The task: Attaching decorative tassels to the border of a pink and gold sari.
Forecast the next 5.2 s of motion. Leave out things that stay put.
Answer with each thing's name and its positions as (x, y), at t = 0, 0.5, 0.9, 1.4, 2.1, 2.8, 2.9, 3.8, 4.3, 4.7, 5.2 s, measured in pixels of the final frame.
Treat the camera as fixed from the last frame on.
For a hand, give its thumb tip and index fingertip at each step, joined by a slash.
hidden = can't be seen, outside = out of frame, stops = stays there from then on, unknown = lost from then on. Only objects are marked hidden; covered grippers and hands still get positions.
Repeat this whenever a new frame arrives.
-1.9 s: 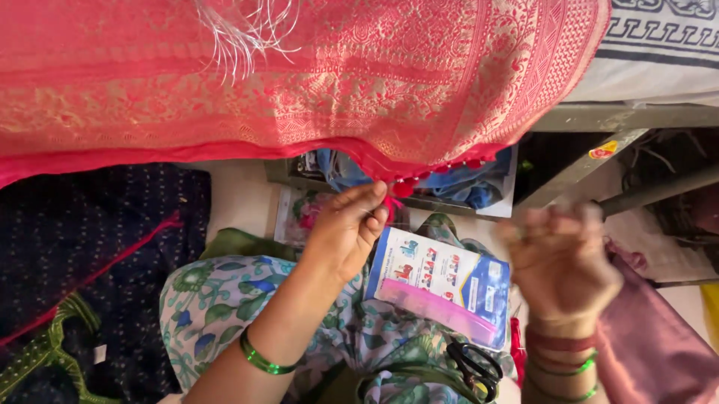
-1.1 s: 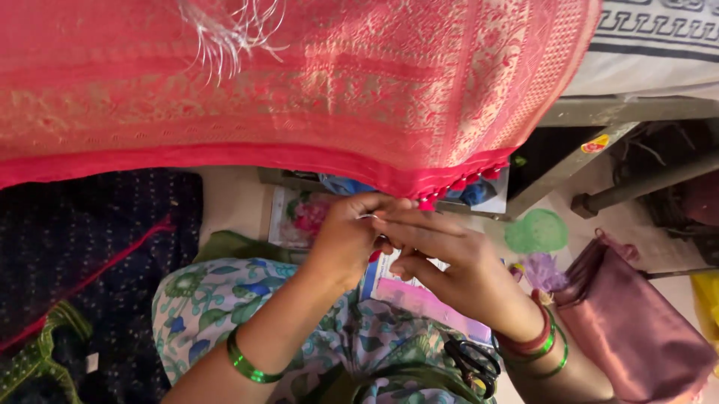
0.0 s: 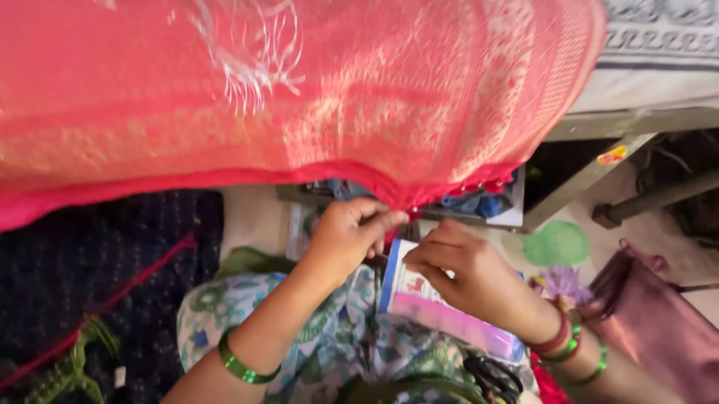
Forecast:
red thread tassel: (392, 233) (383, 246) (383, 234) (387, 232) (386, 237) (386, 240) (389, 231) (395, 227) (399, 224) (384, 222) (384, 221)
pink and gold sari: (331, 95) (311, 82) (311, 83) (312, 86) (326, 78) (327, 103) (334, 105) (329, 81) (335, 81) (336, 80) (344, 113)
left hand: (399, 219)/(399, 227) (397, 213)/(401, 214) (382, 201)/(382, 190) (390, 213)/(392, 216) (395, 215)/(387, 210) (385, 215)/(388, 208) (387, 220)/(389, 210) (378, 203)/(381, 191) (395, 209)/(392, 202) (401, 218)/(392, 211) (393, 198)/(382, 212)
right hand: (420, 265)/(415, 259) (412, 218)/(393, 204) (393, 185)/(386, 172) (394, 222)/(390, 200) (415, 226)/(394, 211) (423, 208)/(420, 196) (419, 217)/(418, 202) (392, 185)/(380, 174) (409, 209)/(413, 207) (410, 201)/(406, 204) (402, 199)/(400, 201)

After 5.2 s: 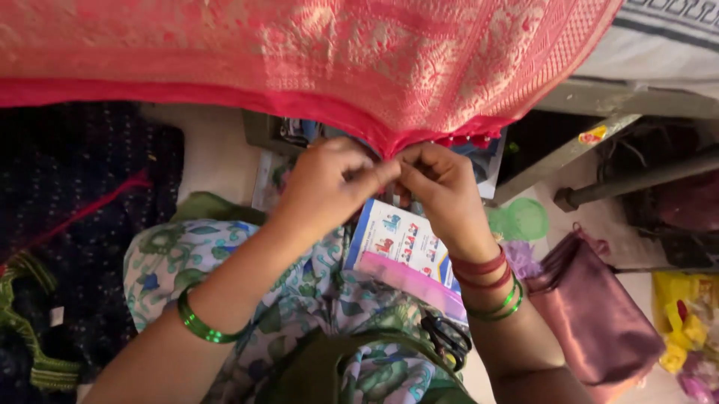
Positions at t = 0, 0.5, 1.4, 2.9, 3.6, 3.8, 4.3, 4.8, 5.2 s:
red thread tassel: (373, 189) (372, 188) (386, 181) hidden (397, 185) stops
pink and gold sari: (337, 54) (318, 25) (311, 27) outside (302, 30) (318, 30) (329, 36) stops
left hand: (385, 165)/(370, 179) (364, 159)/(358, 163) (388, 193)/(381, 188) (376, 184)/(377, 181) (385, 208)/(390, 202) (398, 205)/(394, 192) (384, 156)/(403, 132) (387, 157)/(393, 148) (380, 153)/(374, 144)
right hand: (395, 167)/(391, 169) (391, 163)/(392, 167) (399, 172)/(401, 172) (401, 195)/(393, 170) (421, 164)/(422, 152) (409, 184)/(407, 180) (423, 170)/(416, 166) (405, 174)/(408, 161) (420, 161)/(427, 156)

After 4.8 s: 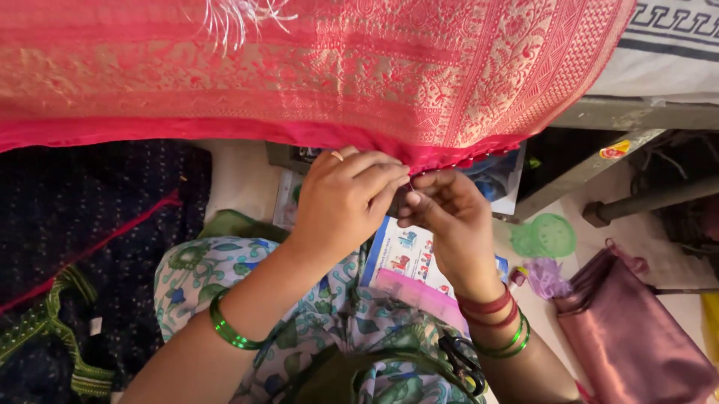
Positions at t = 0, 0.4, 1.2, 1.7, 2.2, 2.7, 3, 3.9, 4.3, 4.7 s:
red thread tassel: (404, 209) (404, 209) (404, 214) (403, 218) (402, 222) (401, 225) (372, 198) (395, 228) (398, 219) (374, 210)
pink plastic comb: (425, 296) (425, 296) (425, 296) (425, 296) (425, 296) (425, 296) (425, 296) (425, 296) (425, 296) (425, 314)
pink and gold sari: (343, 70) (341, 68) (341, 61) (335, 52) (343, 46) (351, 63) (346, 58) (341, 92) (334, 106) (343, 104)
left hand: (398, 181)/(403, 173) (391, 177)/(386, 168) (399, 192)/(394, 194) (407, 199)/(404, 191) (394, 194)/(390, 191) (415, 196)/(410, 190) (414, 202)/(410, 195) (392, 192)/(384, 193) (392, 222)/(393, 221) (388, 183)/(384, 181)
right hand: (417, 197)/(420, 184) (430, 184)/(437, 180) (441, 200)/(439, 197) (426, 189)/(423, 177) (414, 202)/(410, 178) (434, 199)/(434, 185) (455, 198)/(471, 172) (438, 198)/(442, 198) (405, 252)/(401, 249) (445, 364)/(444, 352)

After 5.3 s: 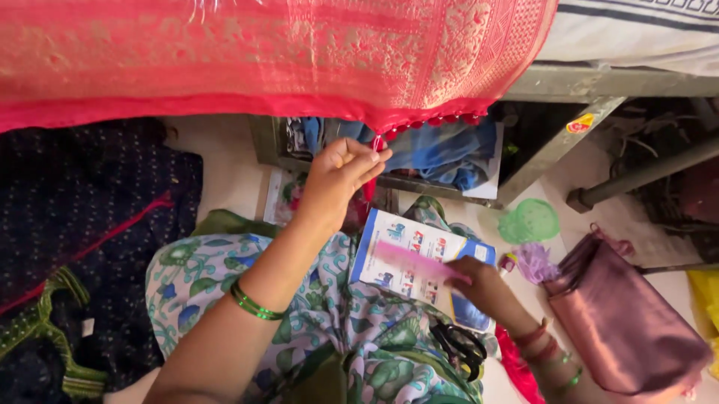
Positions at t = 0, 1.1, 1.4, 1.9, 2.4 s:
red thread tassel: (372, 180) (375, 154) (367, 177) (361, 175) (360, 170)
pink plastic comb: (422, 263) (437, 268) stops
black-handled scissors: (458, 349) (485, 315) (454, 228) (441, 205) (465, 220)
pink and gold sari: (309, 58) (308, 30) (291, 58) (301, 53) (300, 40)
left hand: (371, 155)/(368, 160) (382, 144)/(374, 141) (360, 144)/(352, 150) (360, 152)/(354, 157) (375, 135)/(374, 134)
right hand: (448, 286)/(445, 270) (499, 367)/(491, 346) (505, 286)/(494, 284) (483, 260)/(480, 262) (486, 280)/(496, 274)

